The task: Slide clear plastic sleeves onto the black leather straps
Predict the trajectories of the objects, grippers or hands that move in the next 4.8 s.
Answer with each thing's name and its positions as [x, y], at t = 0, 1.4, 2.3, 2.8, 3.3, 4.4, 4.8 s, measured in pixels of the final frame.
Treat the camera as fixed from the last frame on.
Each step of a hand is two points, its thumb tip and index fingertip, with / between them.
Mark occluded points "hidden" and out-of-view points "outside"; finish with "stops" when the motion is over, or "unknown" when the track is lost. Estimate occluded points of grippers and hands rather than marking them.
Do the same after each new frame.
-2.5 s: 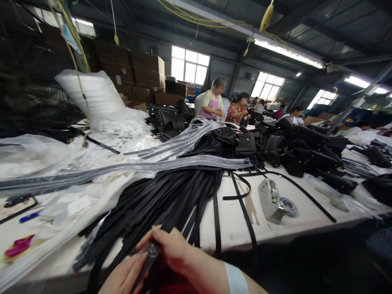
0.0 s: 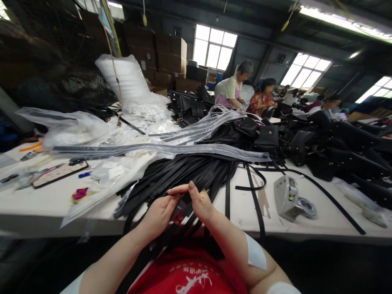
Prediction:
black leather strap: [183, 207] hidden [194, 200] [213, 197] [176, 133] [125, 146] [125, 146]
clear plastic sleeve: [175, 219] [195, 217] [184, 211] [213, 197] [176, 133] [125, 146] [125, 146]
left hand: [180, 195]/[181, 216] [240, 134]/[233, 165] [236, 134]/[231, 159] unknown
right hand: [191, 181]/[171, 193] [285, 76]/[277, 78] [180, 213]/[178, 206] [305, 150]/[298, 151] [277, 140]/[276, 140] [65, 212]/[74, 197] [78, 201]/[77, 194]

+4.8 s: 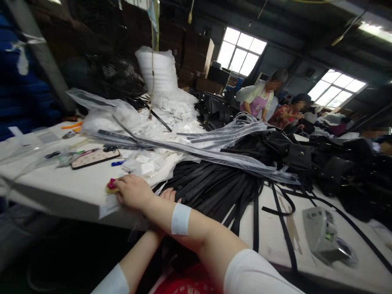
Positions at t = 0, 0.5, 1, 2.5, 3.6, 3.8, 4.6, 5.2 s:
clear plastic sleeve: hidden hidden [161, 184] [173, 186] [184, 251] [181, 264] [219, 230] [221, 239]
left hand: [179, 199]/[178, 192] [177, 201]/[177, 194] [177, 201]/[176, 195] [176, 207]/[178, 202] unknown
right hand: [115, 193]/[114, 185] [165, 176]/[174, 167] [172, 175]/[177, 179] [187, 181]/[189, 185] [205, 197]/[199, 199] [208, 207]/[200, 212] [228, 217]/[220, 223] [235, 222]/[232, 226]

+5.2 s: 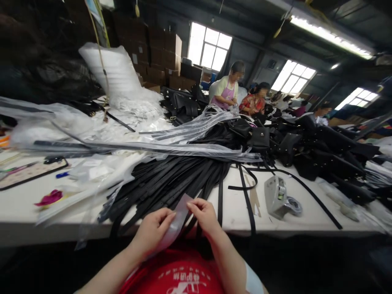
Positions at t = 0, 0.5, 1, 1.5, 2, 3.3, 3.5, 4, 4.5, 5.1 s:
clear plastic sleeve: [175, 222] [173, 223] [175, 217] [177, 217] [179, 224] [182, 225] [184, 223] [187, 216] [161, 214] [158, 214]
black leather strap: [220, 200] [220, 200] [220, 200] [220, 200] [220, 200] [220, 200] [220, 200] [220, 200] [214, 209] [203, 210]
left hand: [176, 214]/[176, 223] [169, 208]/[171, 200] [178, 219]/[183, 217] [178, 218]/[182, 224] unknown
right hand: [188, 204]/[188, 208] [187, 210]/[193, 213] [185, 210]/[183, 218] [180, 213]/[177, 212] [178, 215]/[179, 216] [180, 217]/[185, 218] [181, 217]/[186, 218] [197, 203]/[195, 201] [208, 198]/[211, 204] [199, 202]/[195, 211]

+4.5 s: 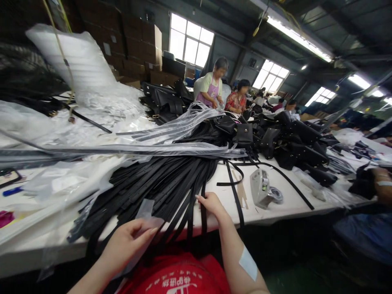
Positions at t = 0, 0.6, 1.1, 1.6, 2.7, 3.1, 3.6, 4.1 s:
clear plastic sleeve: [146, 222] [142, 223] [141, 226] [156, 247] [164, 246] [137, 234] [137, 250] [136, 258]
black leather strap: [203, 208] [191, 212] [208, 209] [203, 204] [178, 221] [181, 223] [210, 209] [212, 209]
left hand: [158, 230]/[157, 231] [155, 227]/[153, 230] [153, 233]/[154, 233] [161, 273]/[166, 273] [168, 269]/[172, 267] [149, 235]/[147, 238] [153, 241]/[145, 248] [155, 247]/[141, 259]
right hand: [196, 198]/[200, 203] [186, 204]/[183, 214] [205, 222]/[178, 254] [224, 186]/[200, 199] [188, 202]/[167, 223] [166, 237]/[162, 251] [238, 181]/[225, 191] [240, 174]/[234, 184]

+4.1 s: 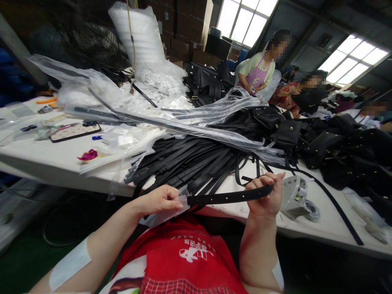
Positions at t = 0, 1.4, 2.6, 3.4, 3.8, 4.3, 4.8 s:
clear plastic sleeve: [168, 211] [165, 213] [167, 217] [167, 217] [168, 218] stops
left hand: [184, 208]/[171, 213] [175, 211]/[174, 218] [180, 218]/[175, 221] [176, 218]/[174, 221] [180, 220]/[174, 223] [181, 223]/[178, 224] [179, 224]/[177, 226]
right hand: [284, 173]/[273, 180] [275, 171]/[267, 180] [276, 170]/[268, 178] [271, 171]/[264, 179] [274, 171]/[269, 179] [269, 170]/[265, 178] [270, 168]/[259, 177]

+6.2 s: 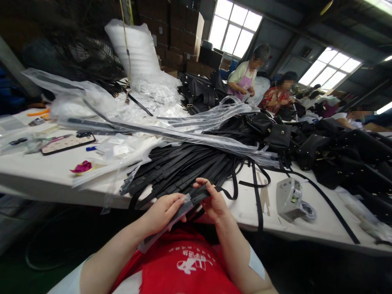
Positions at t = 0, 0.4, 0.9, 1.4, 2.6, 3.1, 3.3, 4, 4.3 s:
clear plastic sleeve: [168, 223] [182, 205] [184, 198] hidden [176, 204] [183, 202] [186, 199] [191, 197] [188, 198]
black leather strap: [200, 194] [187, 197] [190, 194] [199, 193] [192, 193] [196, 193] [188, 196] [198, 191] [204, 186]
left hand: [186, 200]/[188, 201] [184, 195]/[183, 204] [182, 192]/[182, 202] unknown
right hand: [207, 181]/[199, 184] [197, 178]/[193, 191] [200, 175]/[194, 191] [224, 165]/[218, 181] [214, 165]/[201, 176] [210, 169]/[197, 172] [196, 180]/[182, 185] [206, 174]/[201, 189] [223, 163]/[217, 176]

